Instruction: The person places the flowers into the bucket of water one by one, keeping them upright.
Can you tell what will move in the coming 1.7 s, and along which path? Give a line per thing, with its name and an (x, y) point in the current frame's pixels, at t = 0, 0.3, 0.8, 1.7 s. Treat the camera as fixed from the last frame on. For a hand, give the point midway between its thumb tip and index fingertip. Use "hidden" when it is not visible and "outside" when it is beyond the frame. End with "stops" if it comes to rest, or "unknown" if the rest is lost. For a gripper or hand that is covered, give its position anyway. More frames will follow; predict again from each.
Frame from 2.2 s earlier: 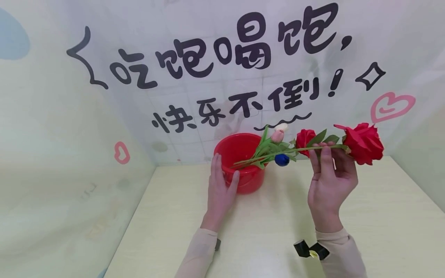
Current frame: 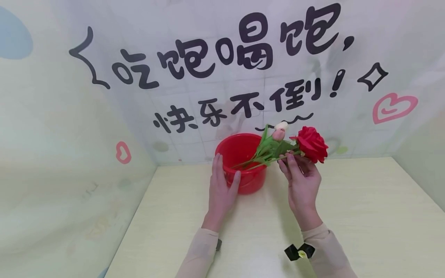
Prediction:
red rose with long stem: (298, 152) (294, 152) (280, 160) (279, 160)
right hand: (286, 153) (282, 154) (268, 161) (269, 160)

